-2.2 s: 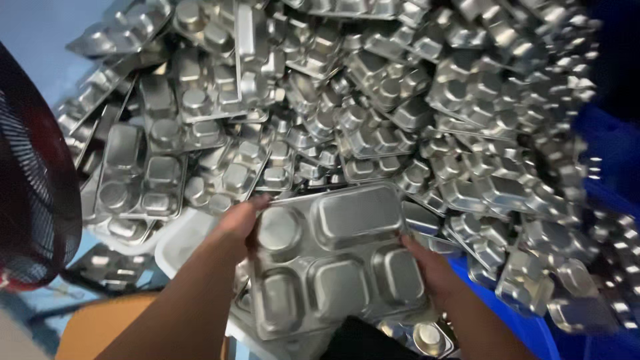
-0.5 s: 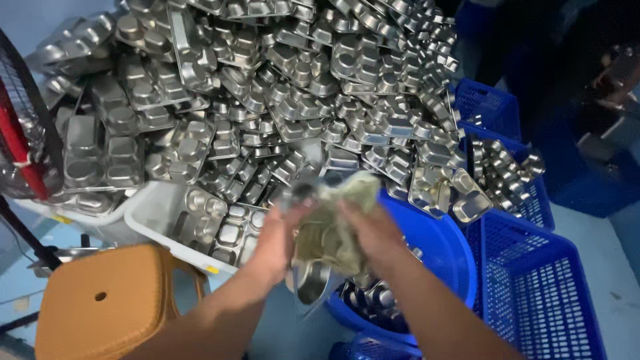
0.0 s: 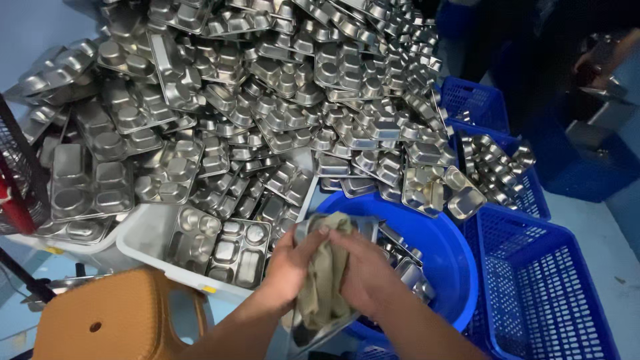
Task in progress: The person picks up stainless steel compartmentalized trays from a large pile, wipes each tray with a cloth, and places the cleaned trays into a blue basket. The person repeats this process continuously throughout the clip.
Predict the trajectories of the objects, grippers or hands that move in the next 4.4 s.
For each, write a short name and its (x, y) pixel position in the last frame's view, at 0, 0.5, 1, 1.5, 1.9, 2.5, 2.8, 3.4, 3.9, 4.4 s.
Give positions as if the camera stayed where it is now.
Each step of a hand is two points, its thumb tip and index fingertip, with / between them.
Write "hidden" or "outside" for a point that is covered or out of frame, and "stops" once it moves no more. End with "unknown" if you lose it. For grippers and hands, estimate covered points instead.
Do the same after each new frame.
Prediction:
pale green cloth: (324, 272) (364, 230) (365, 226) (355, 228) (342, 258) (305, 213) (352, 277) outside outside outside
steel compartment tray: (328, 282) (342, 277) (328, 276) (324, 227) (323, 241) (345, 192) (363, 237) outside (436, 291) (436, 291)
left hand: (320, 230)/(322, 228) (303, 229)/(308, 228) (276, 235)/(291, 236) (258, 200)/(291, 200) (280, 206)/(285, 201) (273, 145)/(287, 150) (311, 177)/(328, 180) (416, 351)/(404, 324) (411, 355)/(399, 340) (414, 350)/(403, 348)
right hand: (333, 230)/(322, 227) (338, 232)/(356, 214) (381, 215)/(378, 208) (341, 247)/(345, 235) (346, 238)/(332, 244) (329, 187)/(317, 188) (369, 252)/(362, 246) outside outside outside

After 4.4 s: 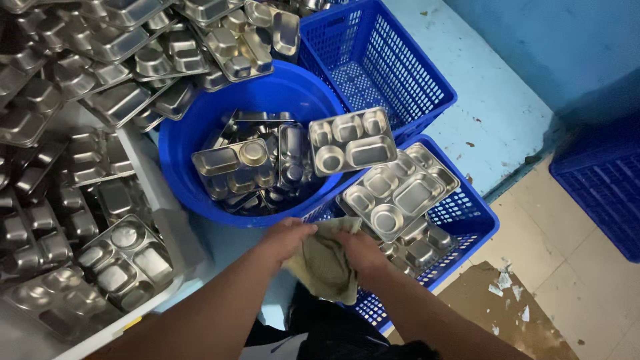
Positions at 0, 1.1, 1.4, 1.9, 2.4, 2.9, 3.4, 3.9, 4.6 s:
pale green cloth: (324, 260) (328, 249) (315, 219) (293, 173) (295, 165) (291, 161) (342, 157) (352, 154) (361, 120)
steel compartment tray: (352, 141) (352, 141) (352, 141) (352, 141) (352, 141) (307, 78) (372, 136) (386, 145) (399, 137)
left hand: (314, 227)/(308, 226) (322, 232)/(314, 227) (323, 218)/(320, 206) (291, 166)/(288, 166) (292, 159)/(290, 161) (289, 155)/(288, 158) (339, 153)/(336, 154) (350, 145)/(350, 149) (355, 117)/(356, 119)
right hand: (336, 231)/(326, 234) (338, 218)/(328, 225) (330, 185)/(311, 198) (335, 160)/(342, 155) (332, 135)/(343, 127) (341, 120)/(344, 121) (410, 157)/(415, 158) (401, 175)/(401, 180) (423, 147)/(428, 144)

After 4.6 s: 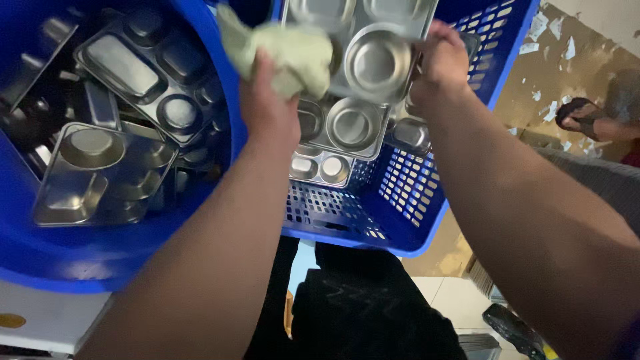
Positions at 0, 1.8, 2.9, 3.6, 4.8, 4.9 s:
pale green cloth: (280, 55) (258, 221) outside outside outside outside
steel compartment tray: (355, 30) (346, 19) (346, 19) hidden hidden hidden
left hand: (265, 58)/(268, 53) (240, 223)/(252, 206) outside outside outside outside
right hand: (420, 45)/(425, 31) (353, 203)/(347, 194) outside outside outside outside

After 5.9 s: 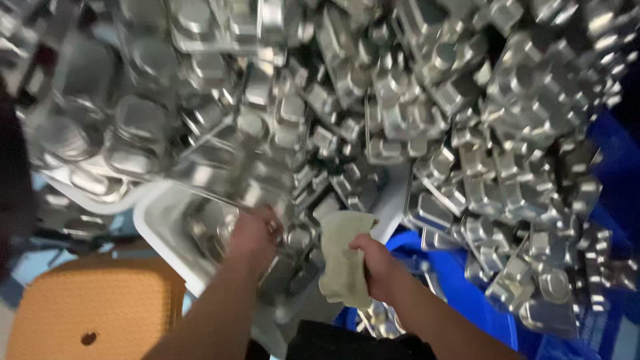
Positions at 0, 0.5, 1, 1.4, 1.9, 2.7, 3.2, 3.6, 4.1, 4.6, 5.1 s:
pale green cloth: (345, 256) (414, 301) (382, 350) outside outside outside outside outside outside outside outside
steel compartment tray: (235, 168) (367, 281) outside outside outside outside outside outside outside outside outside
left hand: (270, 232)/(269, 226) (372, 331)/(350, 270) outside outside outside outside outside unknown
right hand: (352, 241)/(332, 248) (418, 272)/(394, 266) outside outside outside outside outside outside outside outside outside

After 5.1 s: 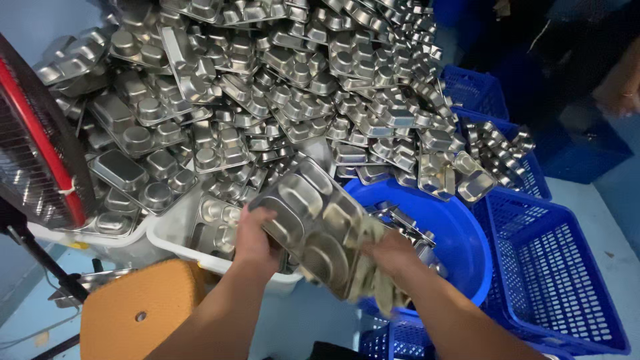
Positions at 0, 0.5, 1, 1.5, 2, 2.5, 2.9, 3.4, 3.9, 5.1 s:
pale green cloth: (375, 268) (375, 240) (329, 235) (346, 211) (354, 183) (291, 223) (294, 250) (355, 216) (368, 299) outside
steel compartment tray: (315, 225) (333, 244) (305, 225) (333, 263) (348, 259) (313, 246) (305, 228) (326, 232) (314, 222) outside
left hand: (269, 214)/(267, 198) (284, 217)/(306, 203) (268, 209)/(269, 207) (276, 221)/(293, 217) (292, 220)/(299, 205) (276, 189)/(280, 202) (266, 185)/(266, 191) (265, 190)/(271, 172) (270, 214)/(268, 206) (482, 346)/(466, 319)
right hand: (359, 239)/(370, 242) (350, 214)/(344, 233) (297, 277)/(309, 244) (334, 206)/(353, 189) (328, 194)/(355, 183) (273, 267)/(277, 239) (269, 307)/(285, 258) (332, 214)/(330, 219) (374, 254)/(361, 274) outside

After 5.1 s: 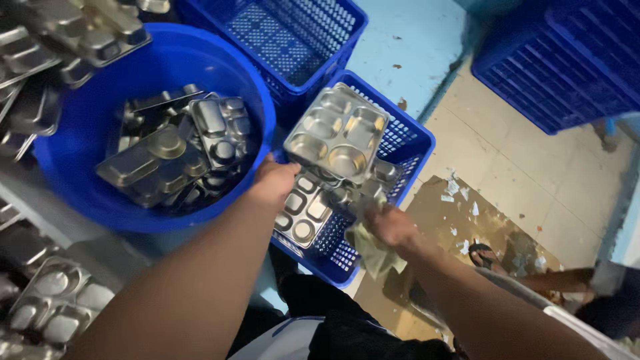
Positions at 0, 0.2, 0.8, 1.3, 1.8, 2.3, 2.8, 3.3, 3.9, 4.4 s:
pale green cloth: (374, 248) (355, 257) (241, 262) outside outside outside outside outside outside (72, 323)
steel compartment tray: (337, 135) (348, 144) (348, 144) (348, 144) hidden hidden hidden hidden hidden hidden
left hand: (299, 167)/(275, 154) (288, 203)/(279, 197) (212, 251)/(197, 235) outside outside outside outside outside outside (43, 348)/(57, 317)
right hand: (368, 209)/(372, 227) (348, 241)/(348, 236) (236, 255)/(228, 251) outside/(121, 348) outside outside outside/(127, 355) outside/(128, 351) (90, 336)/(115, 314) (57, 283)/(56, 304)

